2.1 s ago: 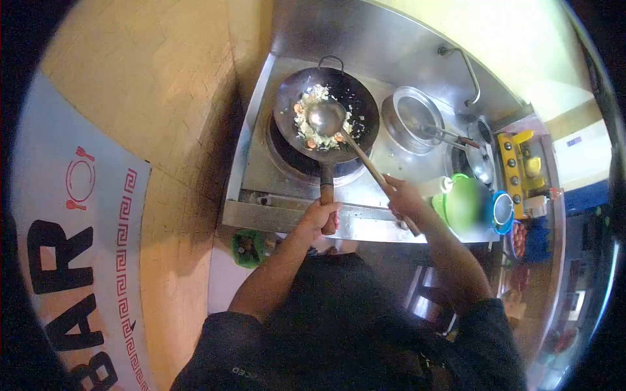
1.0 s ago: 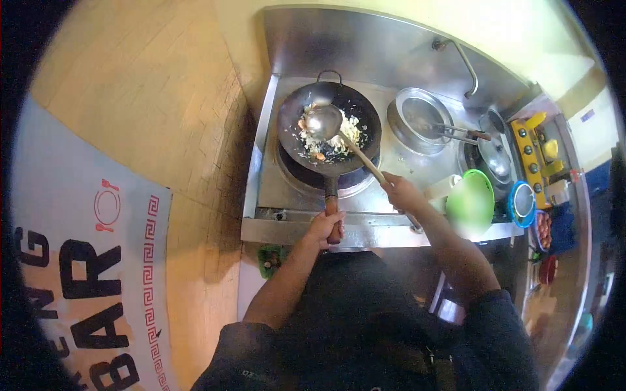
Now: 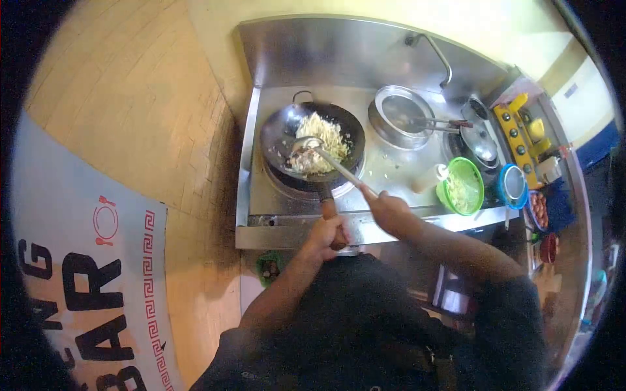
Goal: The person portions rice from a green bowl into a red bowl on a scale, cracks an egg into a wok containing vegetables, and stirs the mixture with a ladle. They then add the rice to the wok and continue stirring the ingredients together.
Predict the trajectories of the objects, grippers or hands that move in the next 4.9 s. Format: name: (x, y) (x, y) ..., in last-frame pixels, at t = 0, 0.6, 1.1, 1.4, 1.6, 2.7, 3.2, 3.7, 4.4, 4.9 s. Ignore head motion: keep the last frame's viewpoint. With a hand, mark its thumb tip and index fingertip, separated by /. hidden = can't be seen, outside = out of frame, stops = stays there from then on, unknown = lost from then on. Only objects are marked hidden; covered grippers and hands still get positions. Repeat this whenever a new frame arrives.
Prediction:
long-handled metal ladle: (342, 170) (358, 135) (352, 150) (355, 157) (348, 155) (347, 157) (346, 160) (351, 162) (358, 165) (360, 136)
left hand: (345, 214)/(343, 218) (338, 216)/(335, 218) (327, 211)/(326, 216) (330, 213)/(328, 216) (330, 212)/(328, 217) (326, 210)/(325, 216) (323, 210)/(327, 214) (345, 212)/(343, 218) (351, 219)/(350, 224) (329, 214)/(328, 215)
right hand: (377, 205)/(365, 185) (394, 169)/(383, 150) (378, 170)/(371, 163) (385, 180)/(381, 172) (370, 178)/(369, 179) (373, 177)/(369, 173) (384, 194)/(370, 175) (383, 188)/(369, 166) (404, 197)/(387, 177) (391, 171)/(382, 152)

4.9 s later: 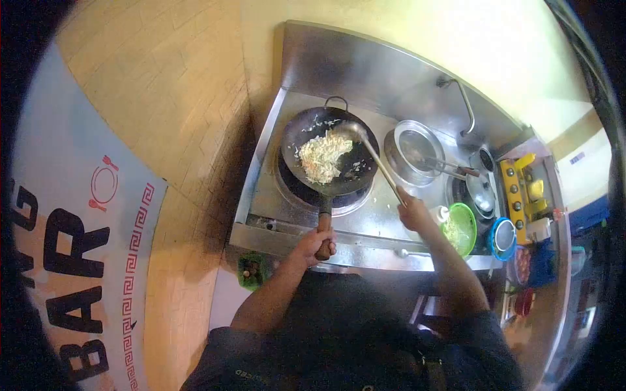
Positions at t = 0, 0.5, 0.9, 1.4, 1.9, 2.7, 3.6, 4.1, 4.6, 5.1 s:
long-handled metal ladle: (379, 164) (363, 181) (367, 197) (380, 188) (353, 167) (376, 191) (348, 148) (346, 178) (370, 203) (382, 170)
left hand: (334, 233)/(332, 233) (331, 230)/(330, 229) (343, 235)/(339, 239) (343, 233)/(341, 236) (333, 231)/(330, 233) (348, 237)/(345, 243) outside (435, 383)/(420, 363) (346, 231)/(347, 240) (342, 234)/(340, 237)
right hand: (401, 204)/(397, 184) (393, 211)/(381, 189) (398, 237)/(385, 213) (414, 230)/(403, 207) (372, 201)/(368, 182) (402, 222)/(393, 199) (372, 194)/(364, 170) (374, 214)/(366, 191) (395, 240)/(384, 215) (412, 204)/(405, 184)

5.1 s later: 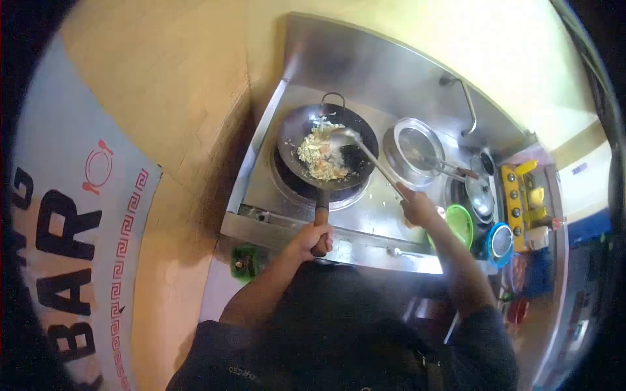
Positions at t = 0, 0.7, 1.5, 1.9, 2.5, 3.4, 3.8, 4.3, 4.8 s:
long-handled metal ladle: (378, 165) (355, 170) (354, 168) (347, 164) (348, 164) (350, 150) (348, 167) (337, 172) (372, 205)
left hand: (332, 229)/(330, 232) (322, 224)/(321, 227) (319, 222)/(318, 225) (320, 223)/(319, 225) (320, 223)/(319, 226) (320, 222)/(319, 226) (319, 216)/(320, 224) (334, 224)/(332, 229) (343, 226)/(339, 233)
right hand: (406, 202)/(400, 181) (372, 198)/(370, 182) (370, 193)/(367, 186) (363, 190)/(360, 183) (364, 186)/(363, 183) (371, 189)/(366, 166) (360, 201)/(360, 185) (352, 204)/(347, 183) (406, 245)/(395, 217)

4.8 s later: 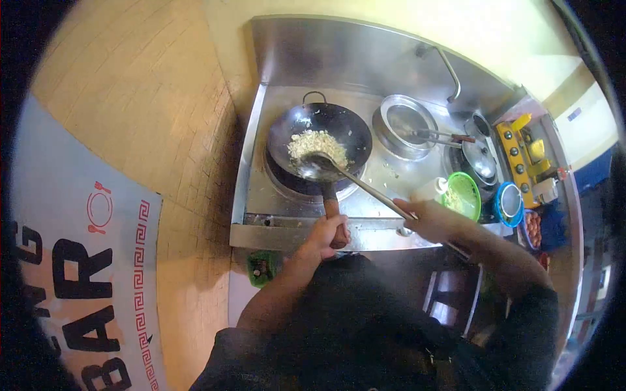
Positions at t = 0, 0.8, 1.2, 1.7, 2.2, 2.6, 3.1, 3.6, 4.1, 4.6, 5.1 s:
long-handled metal ladle: (369, 190) (340, 146) (332, 152) (335, 149) (339, 148) (340, 149) (355, 127) (347, 144) (349, 138) (368, 139) (349, 157)
left hand: (345, 215)/(343, 223) (310, 261)/(315, 261) (335, 260)/(332, 259) (325, 220)/(331, 224) (329, 214)/(329, 220) (328, 214)/(328, 218) (327, 214)/(327, 220) (327, 215)/(327, 221) (325, 213)/(325, 220) stops
right hand: (410, 222)/(394, 197) (370, 184)/(366, 167) (359, 177)/(356, 168) (359, 170)/(358, 166) (360, 169)/(358, 162) (366, 171)/(364, 171) (379, 155)/(376, 144) (376, 173)/(375, 164) (367, 156)/(364, 146) (389, 154)/(384, 146) (386, 187)/(375, 168)

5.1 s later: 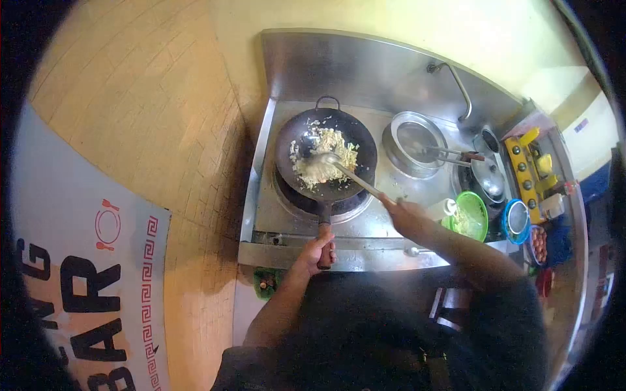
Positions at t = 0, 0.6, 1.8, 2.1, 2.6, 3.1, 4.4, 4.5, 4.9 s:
long-handled metal ladle: (359, 181) (359, 180) (360, 180) (351, 182) (349, 202) (339, 197) (351, 168) (364, 184) (380, 196)
left hand: (330, 234)/(331, 241) (351, 241)/(349, 247) (343, 245)/(341, 246) (344, 244)/(341, 247) (340, 246)/(338, 250) (340, 242)/(337, 246) (269, 205)/(270, 200) (271, 209)/(273, 206) (278, 207)/(276, 203)
right hand: (395, 212)/(384, 192) (383, 210)/(371, 188) (376, 217)/(375, 199) (372, 213)/(369, 196) (364, 226)/(362, 217) (347, 216)/(348, 213) (366, 197)/(364, 180) (377, 210)/(374, 193) (387, 233)/(389, 221)

